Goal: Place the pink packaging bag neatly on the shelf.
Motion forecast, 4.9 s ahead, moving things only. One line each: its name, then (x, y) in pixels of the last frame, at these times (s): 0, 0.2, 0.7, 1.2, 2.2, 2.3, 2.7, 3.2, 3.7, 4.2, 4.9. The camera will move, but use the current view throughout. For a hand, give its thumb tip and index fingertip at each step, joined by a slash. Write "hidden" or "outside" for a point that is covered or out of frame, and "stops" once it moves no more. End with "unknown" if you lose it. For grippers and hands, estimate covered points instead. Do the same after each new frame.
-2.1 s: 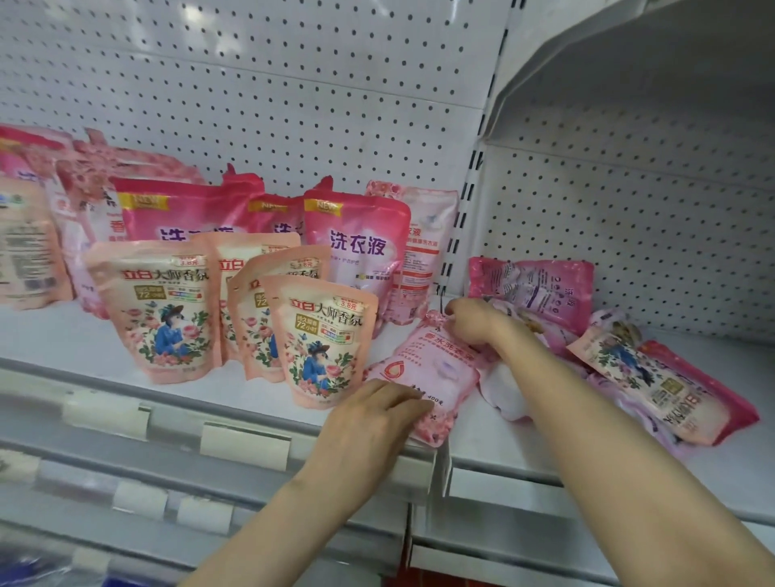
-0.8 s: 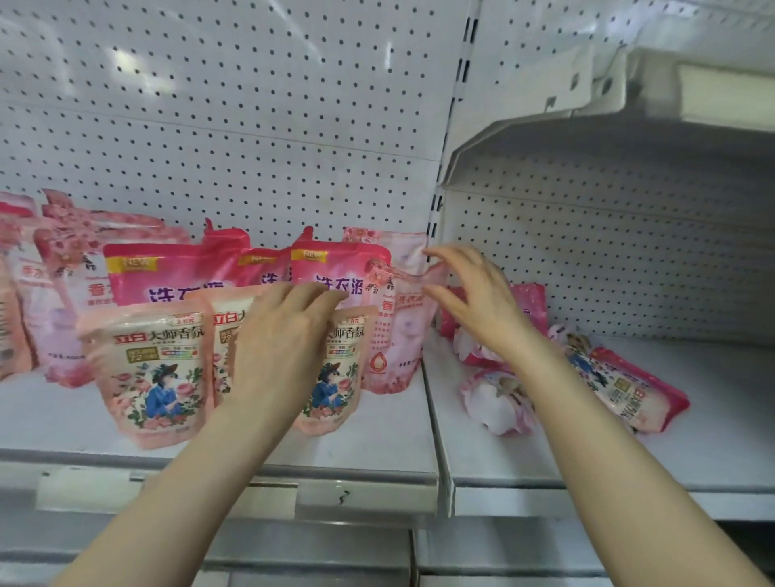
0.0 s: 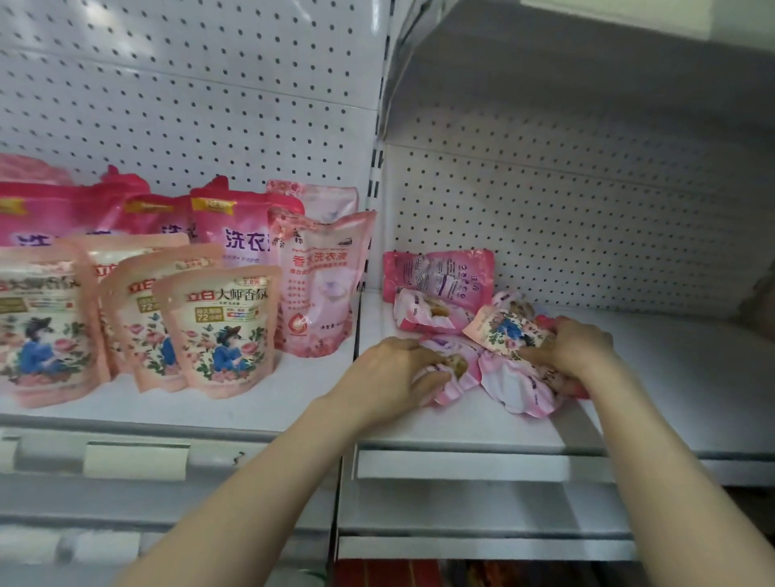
small peach detergent pouch: (515, 336) (510, 324) (389, 338) (323, 315) (339, 323) stops
hot pink detergent pouch: (527, 381) (527, 381) (527, 381) (527, 381) (551, 382) (551, 378) (608, 319) (576, 317) (406, 271) (409, 258) (409, 258)
hot pink detergent pouch: (454, 367) (454, 367) (454, 367) (454, 367) (446, 373) (441, 385) (432, 395) (431, 405) (380, 406) (434, 347) (443, 315)
left hand: (446, 372)/(443, 356) (446, 375)/(444, 363) (357, 350)/(357, 327) (325, 379)/(287, 299) (481, 381)/(457, 379) (477, 383)/(439, 392) (461, 376)/(424, 350) (450, 382)/(435, 327) (381, 403)/(371, 337) (433, 362)/(412, 282) (416, 365)/(414, 308)
right hand: (516, 349)/(548, 333) (511, 317)/(523, 305) (386, 317)/(389, 257) (346, 269)/(346, 266) (570, 352)/(583, 364) (576, 342)/(578, 348) (590, 269)/(599, 263) (555, 257)/(560, 248) (404, 231)/(403, 226) (453, 274)/(455, 286) (540, 258)/(530, 261)

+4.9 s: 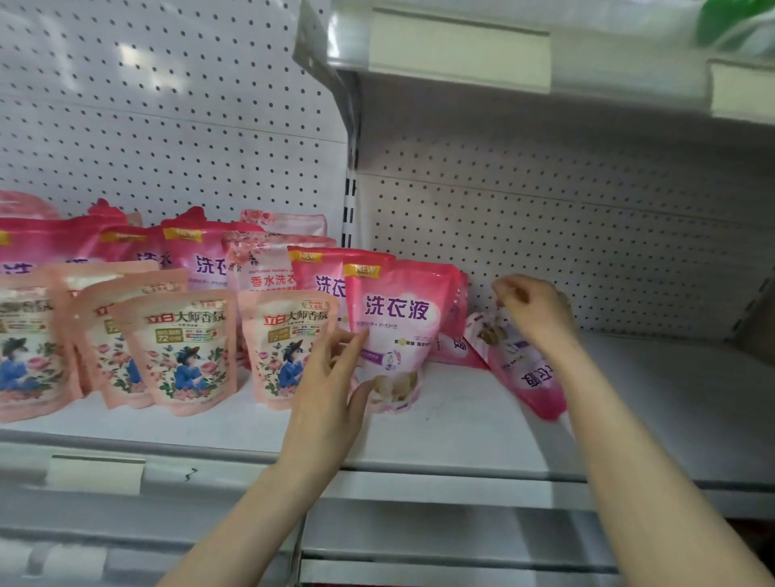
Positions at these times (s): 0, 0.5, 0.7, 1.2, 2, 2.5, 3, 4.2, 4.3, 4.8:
hot pink detergent pouch: (395, 336) (396, 330) (396, 330) (396, 330) (396, 335) (372, 332) (376, 337) (390, 338) (390, 338) (362, 329)
hot pink detergent pouch: (518, 361) (534, 377) (550, 404) (541, 393) (551, 323) (593, 303) stops
hot pink detergent pouch: (454, 349) (454, 349) (454, 349) (454, 349) (454, 349) (431, 341) (438, 403) (491, 345) (510, 343) (527, 332)
left hand: (368, 385)/(364, 330) (416, 397)/(432, 361) (471, 413)/(483, 375) (484, 430)/(493, 393) (377, 270)/(384, 253) (345, 266)/(352, 252) (345, 284)/(355, 247) (411, 268)/(414, 235) (379, 271)/(371, 224) (350, 275)/(347, 259)
right hand: (496, 280)/(490, 282) (547, 401)/(516, 386) (588, 412)/(555, 413) (565, 362)/(581, 362) (567, 279)/(567, 249) (463, 353)/(459, 353) (438, 472)/(429, 388) (512, 285)/(511, 281) (523, 280)/(524, 275) (462, 305)/(444, 280)

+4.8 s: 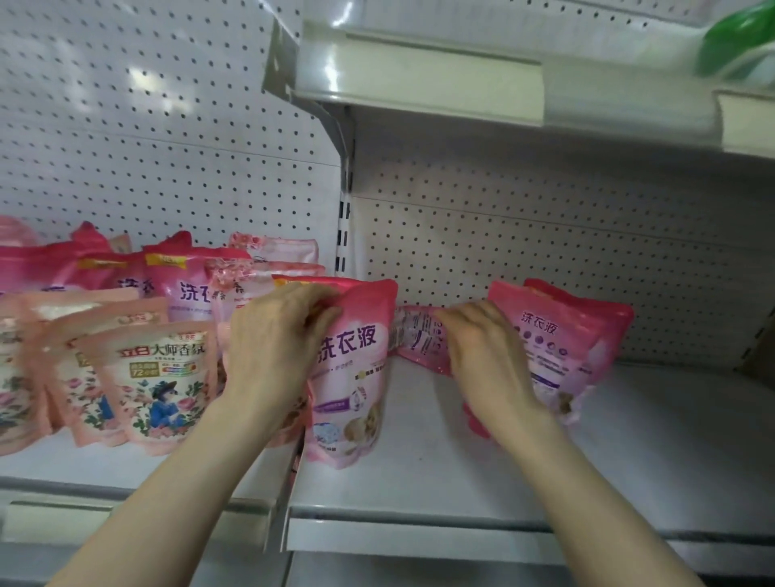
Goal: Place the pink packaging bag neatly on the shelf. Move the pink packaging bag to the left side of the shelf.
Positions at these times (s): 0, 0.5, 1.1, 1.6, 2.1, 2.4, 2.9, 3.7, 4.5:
hot pink detergent pouch: (349, 369) (318, 373) (321, 384) (318, 389) (321, 382) (322, 384) (323, 385) (242, 383) (242, 383)
hot pink detergent pouch: (421, 336) (417, 347) (399, 384) (400, 391) (442, 357) (424, 357) (427, 357) (351, 366) (351, 366)
small peach detergent pouch: (160, 386) (160, 386) (160, 386) (160, 386) (160, 386) (160, 386) (160, 386) (144, 388) (169, 409)
left hand: (339, 308)/(337, 291) (310, 314)/(303, 281) (322, 353)/(282, 294) (318, 367)/(280, 315) (317, 380)/(289, 340) (315, 381)/(289, 352) (314, 369)/(294, 326) outside (94, 392)/(102, 372)
right hand: (459, 337)/(440, 311) (394, 375)/(401, 386) (383, 418)/(393, 425) (404, 437)/(400, 432) (439, 261)/(442, 264) (415, 287)/(418, 284) (423, 284)/(425, 270) (118, 346)/(133, 349) (118, 440)/(141, 414)

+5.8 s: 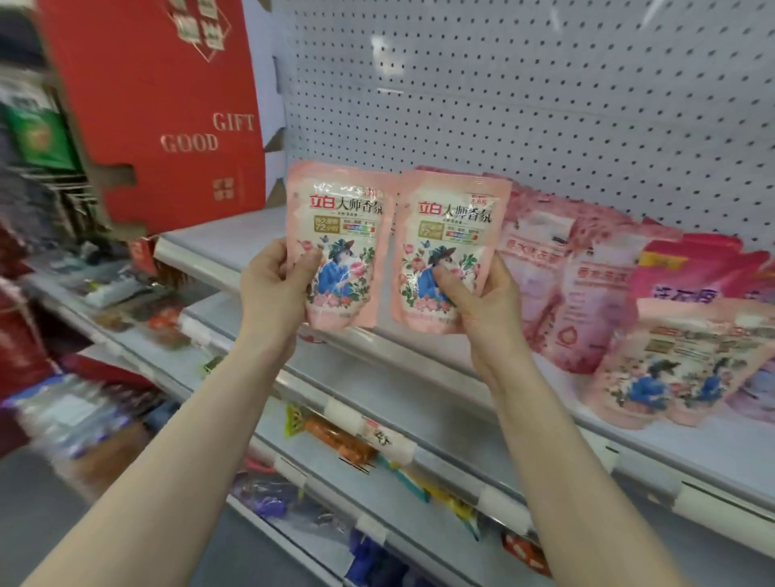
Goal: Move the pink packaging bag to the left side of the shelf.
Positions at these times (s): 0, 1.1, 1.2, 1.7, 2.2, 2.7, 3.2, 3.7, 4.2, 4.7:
small peach detergent pouch: (446, 252) (324, 195) (322, 194) (313, 186) (315, 167) stops
small peach detergent pouch: (339, 246) (255, 196) (257, 195) (261, 196) (273, 198) (299, 192) (302, 194) stops
small peach detergent pouch: (446, 275) (446, 275) (446, 275) (446, 275) (446, 275) (446, 275) (446, 275) (446, 275) (446, 275) (462, 270)
left hand: (313, 253)/(320, 247) (236, 191)/(239, 182) (239, 188)/(242, 180) (244, 186)/(247, 175) (254, 188)/(258, 180) (276, 199)/(273, 187) (284, 217)/(290, 201) (293, 221)/(304, 209) (342, 262)/(357, 251) (444, 292)/(446, 274)
right hand: (435, 269)/(450, 247) (316, 201)/(323, 190) (317, 198)/(323, 187) (313, 187)/(315, 182) (319, 156)/(325, 158) (298, 161)/(304, 171) (306, 165)/(307, 158) (326, 199)/(335, 193) (382, 282)/(392, 276) (549, 357)/(561, 348)

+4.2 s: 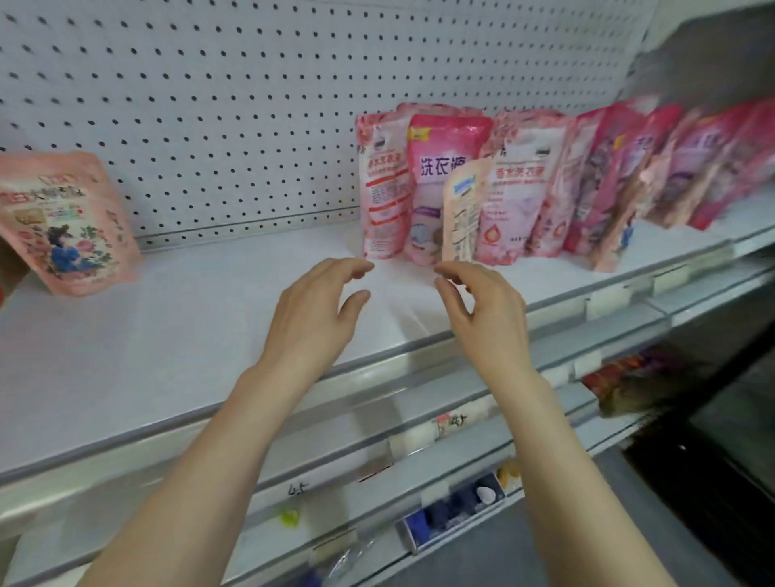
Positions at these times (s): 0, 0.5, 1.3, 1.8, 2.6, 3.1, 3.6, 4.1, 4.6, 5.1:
small peach detergent pouch: (464, 215) (481, 220) (529, 220) (521, 219) (162, 244) outside outside outside outside outside
small peach detergent pouch: (624, 224) (689, 204) (626, 217) (624, 205) (303, 210) (55, 237) (17, 229) outside stops
left hand: (361, 291)/(368, 265) (467, 253)/(447, 235) (520, 255)/(479, 224) (513, 242)/(476, 223) (197, 270)/(149, 245) (12, 326)/outside outside (64, 310)/(4, 296) (68, 340)/(4, 284) (57, 344)/(26, 303)
right hand: (443, 281)/(439, 267) (611, 251)/(610, 240) (577, 246)/(584, 234) (554, 240)/(566, 221) (308, 230)/(304, 214) (123, 248)/(113, 235) (59, 253)/(67, 237) (16, 230)/(11, 231) (2, 203)/outside (92, 216)/(84, 198)

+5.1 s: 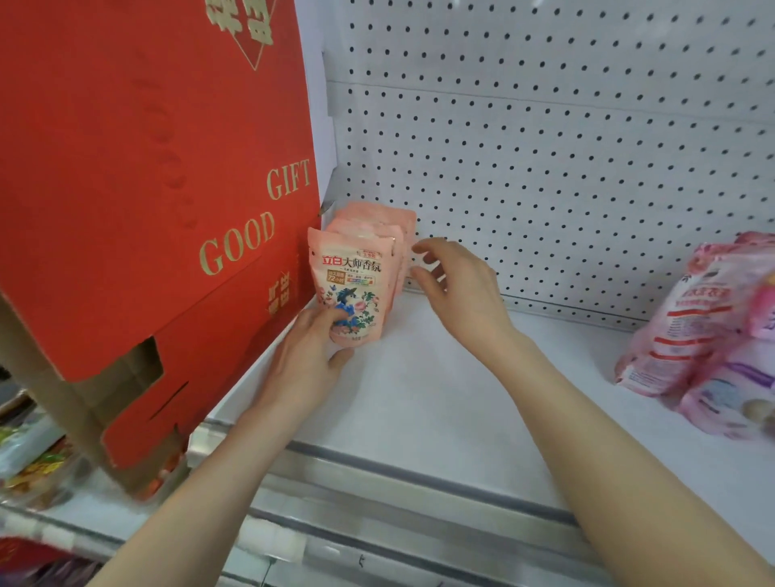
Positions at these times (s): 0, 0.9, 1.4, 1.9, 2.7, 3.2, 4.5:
small peach detergent pouch: outside outside outside outside outside outside (618, 370)
small peach detergent pouch: (351, 288) (487, 358) stops
small peach detergent pouch: outside outside outside outside outside outside (504, 395)
left hand: (348, 352)/(345, 312) outside outside outside outside outside (512, 435)/(494, 409)
right hand: (417, 268)/(415, 251) outside outside outside outside outside (668, 372)/(667, 351)

